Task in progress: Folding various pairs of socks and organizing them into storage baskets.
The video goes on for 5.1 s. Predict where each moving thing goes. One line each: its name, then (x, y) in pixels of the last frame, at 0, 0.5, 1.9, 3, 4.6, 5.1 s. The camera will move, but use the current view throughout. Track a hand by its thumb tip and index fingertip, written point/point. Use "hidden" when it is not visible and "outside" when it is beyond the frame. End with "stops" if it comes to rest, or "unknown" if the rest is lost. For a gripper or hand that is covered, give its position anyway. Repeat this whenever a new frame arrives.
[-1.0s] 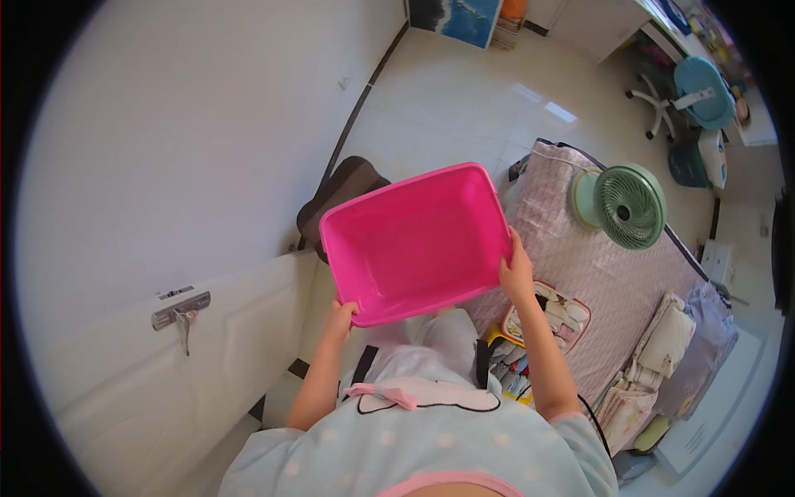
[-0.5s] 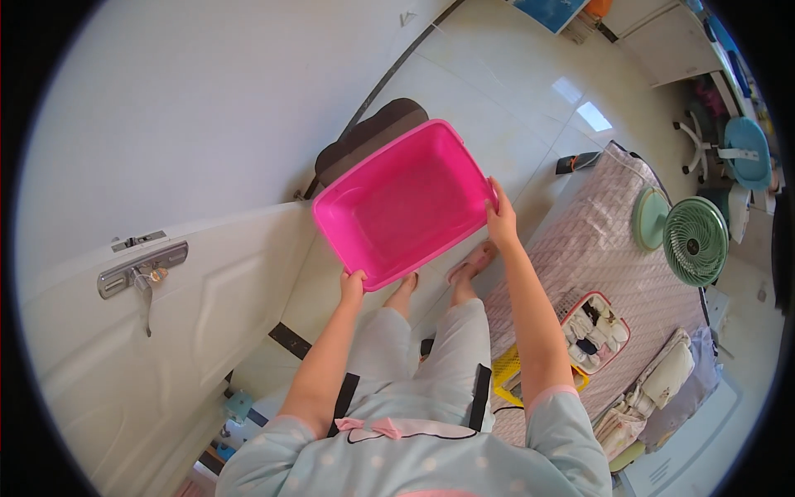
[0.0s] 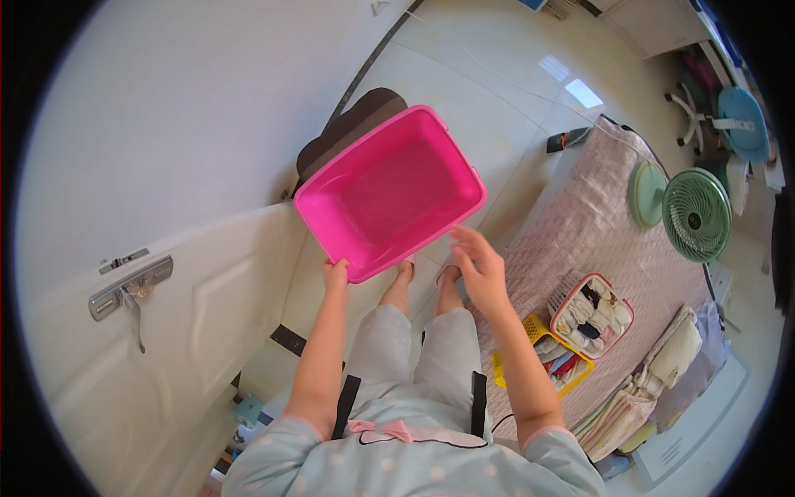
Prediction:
pink plastic tub: (389, 194) (361, 164) (361, 164) (361, 164) (361, 164) (557, 367)
white sock basket with red rim: (591, 316) (591, 316) (367, 169) (376, 146) hidden hidden
yellow sock basket: (547, 360) (547, 360) (547, 360) (522, 334) (560, 378) (538, 362)
left hand: (344, 258)/(334, 254) (535, 316)/(540, 294) (323, 211)/(322, 202) (487, 283)/(491, 252) (543, 409)/(536, 400) (515, 404)/(508, 387)
right hand: (459, 250)/(461, 228) (579, 330)/(580, 321) (432, 142)/(435, 131) (547, 350)/(562, 350) (611, 389)/(613, 381) (592, 371)/(594, 357)

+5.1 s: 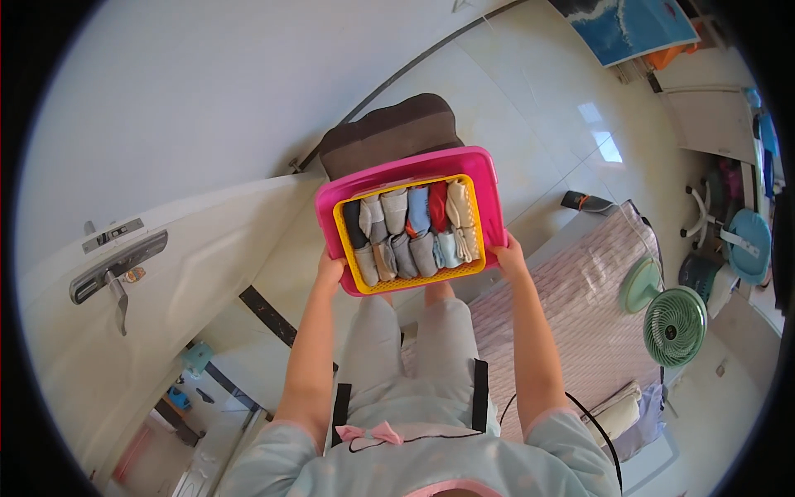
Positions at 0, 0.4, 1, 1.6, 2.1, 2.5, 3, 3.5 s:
pink plastic tub: (411, 220) (408, 215) (401, 193) (408, 201) (400, 108) (372, 79) (346, 47) (338, 42)
yellow sock basket: (410, 234) (411, 230) (415, 207) (417, 214) (408, 112) (375, 82) (348, 49) (337, 41)
left hand: (350, 256)/(341, 233) (345, 258)/(341, 237) (309, 228)/(313, 222) (334, 215)/(349, 211) (360, 160)/(372, 157) (321, 146)/(326, 140) (306, 116)/(290, 106) (300, 121)/(281, 120)
right hand: (485, 243)/(488, 226) (481, 243)/(482, 231) (503, 230)/(485, 228) (471, 201)/(455, 202) (469, 110)/(449, 113) (441, 87)/(454, 81) (388, 53)/(415, 41) (391, 93)/(405, 92)

